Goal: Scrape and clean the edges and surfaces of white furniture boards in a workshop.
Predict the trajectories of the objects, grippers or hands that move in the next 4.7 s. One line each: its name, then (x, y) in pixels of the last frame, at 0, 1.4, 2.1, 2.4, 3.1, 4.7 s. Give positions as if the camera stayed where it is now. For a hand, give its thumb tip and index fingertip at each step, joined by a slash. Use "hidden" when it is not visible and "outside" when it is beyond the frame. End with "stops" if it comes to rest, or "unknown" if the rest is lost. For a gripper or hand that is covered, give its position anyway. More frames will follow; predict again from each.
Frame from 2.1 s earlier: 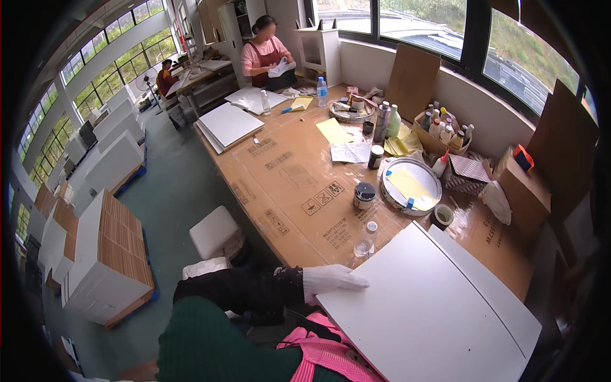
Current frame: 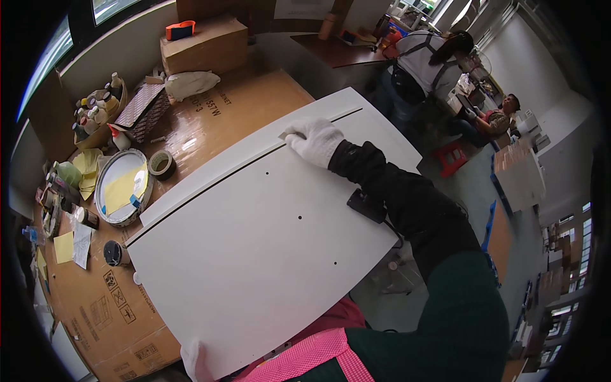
white board with a groove and drilled holes: (263, 239) (240, 281) (254, 254) (270, 240) (236, 269) (265, 233)
small metal scraper blade: (284, 136) (116, 259) (261, 137) (249, 150) (220, 182) (406, 132)
left hand: (197, 345)/(199, 333) (213, 340)/(217, 321) (208, 346)/(207, 330) (205, 349)/(202, 328) (210, 341)/(212, 323) (189, 346)/(202, 331)
right hand: (294, 138)/(290, 133) (124, 256)/(123, 248) (270, 138)/(267, 135) (372, 95)/(375, 94) (206, 154)/(208, 144) (406, 114)/(397, 121)

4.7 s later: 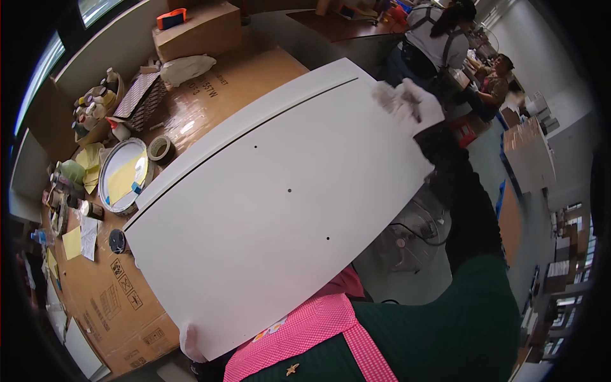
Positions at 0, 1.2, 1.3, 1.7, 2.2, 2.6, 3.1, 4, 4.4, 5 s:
white board with a groove and drilled holes: (263, 210) (264, 200) (255, 204) (260, 207) (270, 206) (271, 210) (272, 198) (287, 194) (285, 190) (267, 188)
small metal scraper blade: (406, 100) (455, 144) (448, 146) (335, 270) (380, 163) (268, 321) (242, 330) (240, 330) (236, 349) hidden
left hand: (188, 326)/(201, 312) (178, 319)/(185, 297) (180, 324)/(186, 300) (182, 321)/(193, 308) (188, 315)/(195, 303) (187, 314)/(201, 300) (166, 306)/(206, 287) (179, 306)/(215, 309) (202, 316)/(222, 307) (195, 324)/(207, 318)
right hand: (405, 81)/(396, 89) (464, 131)/(456, 135) (456, 129)/(441, 124) (331, 236)/(307, 253) (376, 140)/(354, 132) (245, 291)/(224, 297) (220, 315)/(216, 314) (215, 306)/(230, 329) (208, 324)/(227, 345) (433, 140)/(409, 142)

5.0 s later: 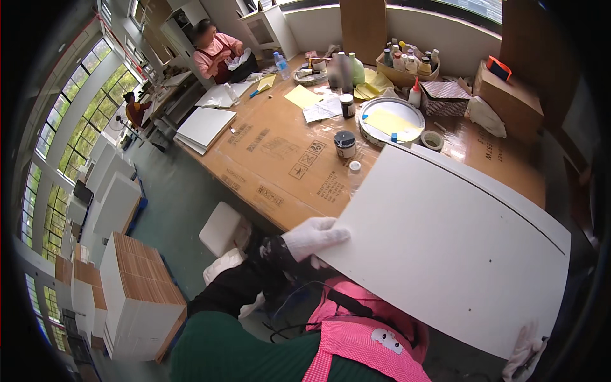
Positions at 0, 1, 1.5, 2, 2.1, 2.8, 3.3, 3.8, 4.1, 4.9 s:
white board with a groove and drilled holes: (453, 248) (458, 245) (478, 266) (480, 275) (478, 278) hidden hidden (496, 290) hidden hidden
small metal scraper blade: hidden hidden (571, 300) (563, 261) (562, 263) (565, 263) (560, 272) (565, 273) (546, 318) (550, 295)
left hand: (347, 230)/(347, 240) (329, 191)/(332, 200) (384, 235)/(375, 218) (522, 245)/(511, 212) (518, 241)/(510, 205) unknown

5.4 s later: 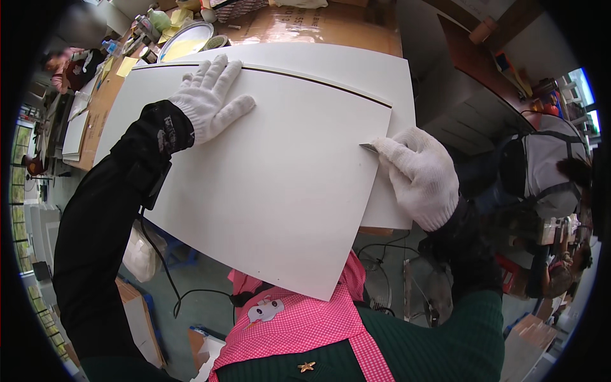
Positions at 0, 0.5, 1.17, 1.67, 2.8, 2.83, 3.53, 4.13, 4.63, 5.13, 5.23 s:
white board with a groove and drilled holes: hidden (254, 166) (253, 165) (214, 185) (214, 185) (214, 185) (245, 159) stops
small metal scraper blade: (368, 147) (362, 156) (356, 170) (456, 154) (394, 293) (394, 293) (363, 239) (336, 277) (329, 277) (338, 271) (329, 298)
right hand: (393, 165)/(381, 148) (394, 168)/(375, 149) (389, 167)/(372, 152) (457, 167)/(458, 153) (410, 287)/(404, 277) (409, 286)/(403, 276) (364, 252)/(365, 233) (347, 287)/(340, 276) (340, 289)/(333, 275) (348, 283)/(342, 269) (343, 306)/(334, 295)

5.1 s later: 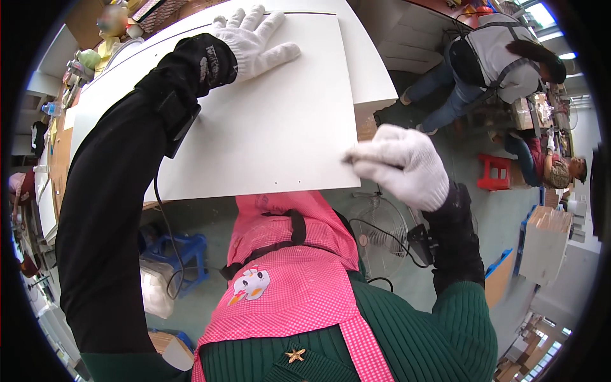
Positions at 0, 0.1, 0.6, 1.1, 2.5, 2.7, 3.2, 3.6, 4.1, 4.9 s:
white board with a groove and drilled holes: (220, 110) (220, 110) (214, 110) (230, 93) (248, 98) stops
small metal scraper blade: (350, 159) (354, 192) (335, 47) (394, 178) (371, 221) (364, 232) hidden hidden hidden hidden
right hand: (365, 168)/(353, 153) (373, 195)/(358, 184) (345, 55)/(336, 43) (387, 194)/(382, 181) (378, 202)/(366, 211) (369, 222)/(359, 229) (359, 255)/(363, 261) (349, 254)/(355, 252) (351, 248)/(353, 253) (350, 252)/(352, 258)

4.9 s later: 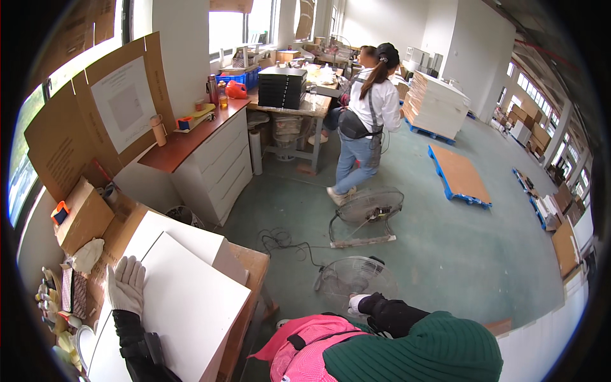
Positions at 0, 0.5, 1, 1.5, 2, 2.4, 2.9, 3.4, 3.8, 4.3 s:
right hand: (348, 312)/(356, 312) (348, 315)/(357, 315) (349, 316)/(355, 316) (348, 319)/(355, 318) (344, 314)/(355, 313) (345, 312)/(355, 312) (342, 298)/(355, 303) (389, 101)/(400, 89) (343, 159)/(335, 155) unknown

